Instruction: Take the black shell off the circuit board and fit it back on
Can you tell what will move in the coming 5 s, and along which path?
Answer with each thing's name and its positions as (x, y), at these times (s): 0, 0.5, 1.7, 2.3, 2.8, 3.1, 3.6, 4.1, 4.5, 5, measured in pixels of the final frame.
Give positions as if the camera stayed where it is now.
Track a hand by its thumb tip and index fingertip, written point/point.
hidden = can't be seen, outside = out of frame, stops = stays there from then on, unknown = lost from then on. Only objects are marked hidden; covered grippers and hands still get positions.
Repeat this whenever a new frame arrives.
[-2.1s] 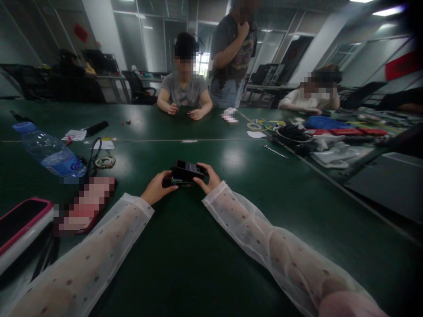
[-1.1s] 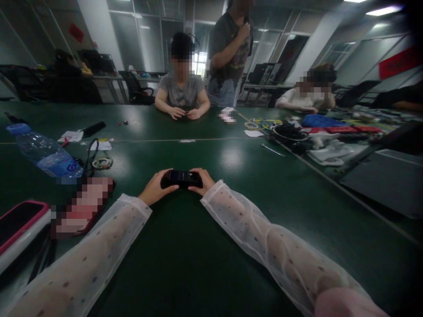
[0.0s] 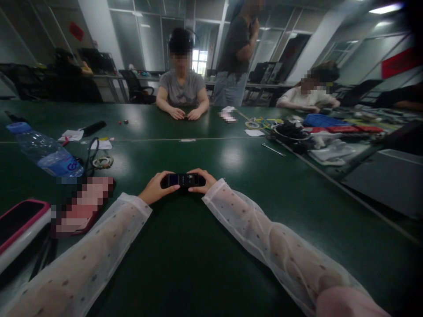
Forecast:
black plastic shell: (182, 180) (183, 181) (183, 180) (183, 177) (183, 177) (185, 175) (203, 161) (206, 166) (204, 164) (191, 186)
green circuit board with small screen: hidden hidden hidden hidden hidden hidden (182, 177) (181, 178) (184, 184) (179, 197)
left hand: (177, 187)/(175, 175) (178, 188)/(175, 175) (177, 188)/(176, 173) (176, 186)/(174, 171) (175, 187)/(173, 171) (175, 186)/(171, 169) (174, 186)/(172, 171) (174, 187)/(172, 173) (174, 194)/(172, 179) (172, 204)/(171, 186)
right hand: (190, 191)/(189, 175) (191, 189)/(189, 175) (190, 187)/(189, 173) (191, 184)/(190, 169) (191, 184)/(192, 170) (191, 182)/(193, 170) (203, 168)/(213, 161) (205, 171)/(216, 162) (204, 171)/(213, 162) (198, 197)/(202, 180)

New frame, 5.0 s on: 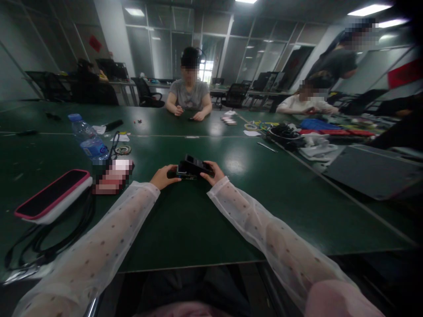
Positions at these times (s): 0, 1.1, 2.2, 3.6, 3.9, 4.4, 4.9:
black plastic shell: (196, 166) (187, 174) (189, 176) stops
right hand: (201, 174)/(204, 163) (197, 181)/(196, 165) (199, 186)/(199, 170) (200, 186)/(197, 172) (200, 184)/(197, 171) (199, 183)/(197, 168) (200, 181)/(200, 167)

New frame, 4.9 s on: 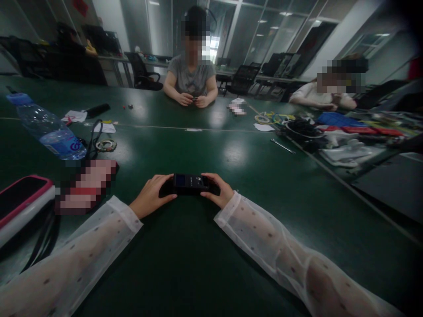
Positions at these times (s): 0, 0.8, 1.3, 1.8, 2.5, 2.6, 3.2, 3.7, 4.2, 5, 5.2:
black plastic shell: (191, 184) (220, 163) (216, 167) (216, 166) (196, 174) (197, 173) (191, 176) (190, 180) stops
left hand: (175, 195)/(175, 175) (170, 188)/(177, 187) (172, 193)/(181, 187) (173, 193)/(181, 187) (173, 192)/(182, 186) (173, 192)/(181, 186) (175, 191)/(172, 167) (175, 188)/(175, 168) (177, 183)/(179, 172) (179, 193)/(179, 172) (179, 189)/(179, 173)
right hand: (201, 194)/(202, 175) (220, 172)/(231, 164) (217, 176)/(226, 166) (217, 174)/(226, 162) (207, 183)/(210, 163) (207, 182)/(210, 162) (203, 185)/(204, 165) (202, 188)/(202, 172) stops

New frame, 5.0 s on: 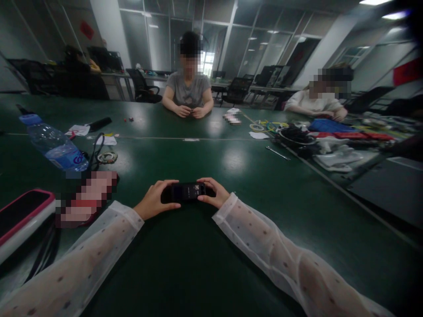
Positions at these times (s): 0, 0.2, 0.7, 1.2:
black plastic shell: (188, 191) (187, 189) (187, 187) (194, 178)
right hand: (199, 198)/(198, 181) (198, 197)/(198, 181) (197, 195)/(198, 177) (201, 187)/(206, 173)

